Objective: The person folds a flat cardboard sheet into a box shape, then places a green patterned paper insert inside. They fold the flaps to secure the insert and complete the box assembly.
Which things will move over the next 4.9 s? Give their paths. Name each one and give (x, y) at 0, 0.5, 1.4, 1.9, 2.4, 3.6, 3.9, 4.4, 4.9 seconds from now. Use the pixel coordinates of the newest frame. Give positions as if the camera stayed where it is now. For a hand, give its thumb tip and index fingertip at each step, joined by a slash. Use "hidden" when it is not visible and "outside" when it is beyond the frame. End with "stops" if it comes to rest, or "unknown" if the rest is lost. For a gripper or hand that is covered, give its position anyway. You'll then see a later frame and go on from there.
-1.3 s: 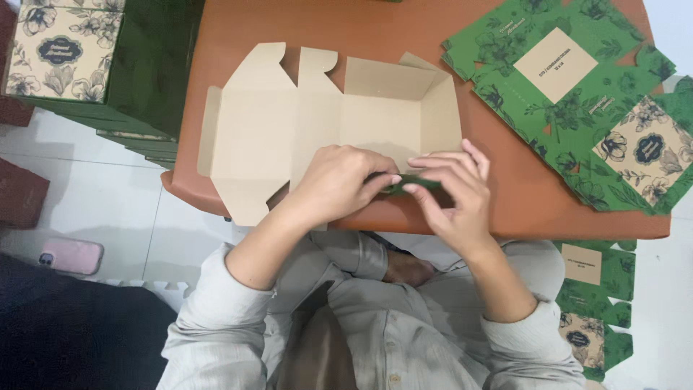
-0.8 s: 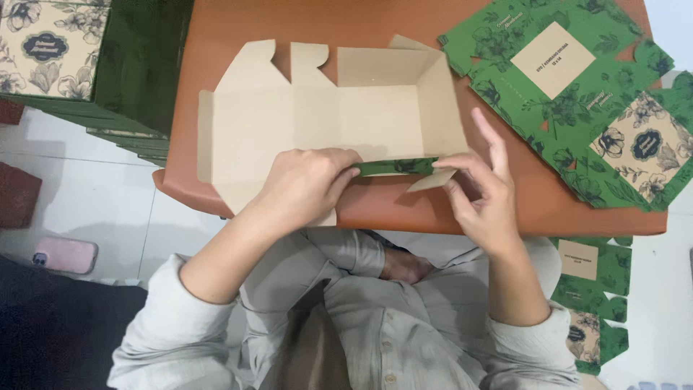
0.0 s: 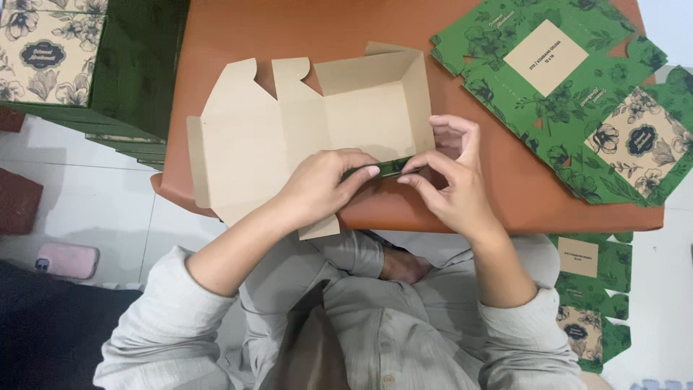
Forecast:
left hand: (372, 170)/(382, 175) (368, 173)/(381, 175) (376, 172)/(391, 181) (377, 171)/(395, 181) (377, 188)/(388, 192) (354, 83)/(354, 86) (359, 79)/(360, 85) (362, 73)/(364, 74) (374, 68)/(362, 64)
right hand: (396, 172)/(406, 165) (414, 162)/(425, 159) (397, 176)/(404, 172) (400, 172)/(396, 165) (388, 188)/(379, 172) (394, 88)/(390, 92) (403, 80)/(403, 98) (397, 93)/(411, 95) (402, 74)/(398, 77)

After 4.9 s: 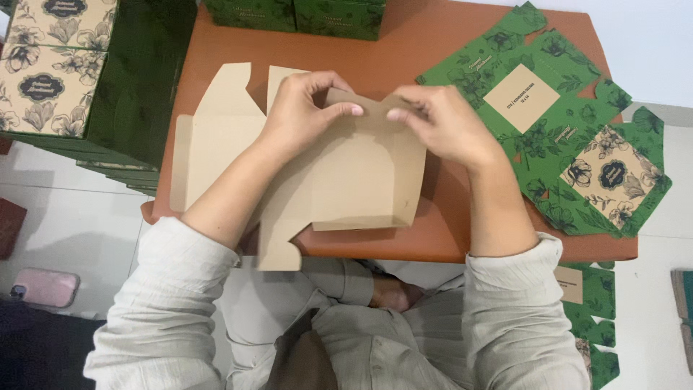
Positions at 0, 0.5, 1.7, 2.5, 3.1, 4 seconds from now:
brown and green cardboard box blank: (303, 168) (303, 168) (318, 135) (324, 131) (333, 126) (368, 151)
left hand: (364, 108)/(353, 104) (364, 106)/(351, 108) (297, 227)/(282, 226) (301, 213)/(285, 208) (309, 202)/(289, 204) (279, 140)/(261, 111)
right hand: (390, 114)/(387, 116) (396, 111)/(420, 124) (338, 205)/(322, 177) (333, 193)/(323, 195) (333, 200)/(320, 196) (450, 179)/(456, 157)

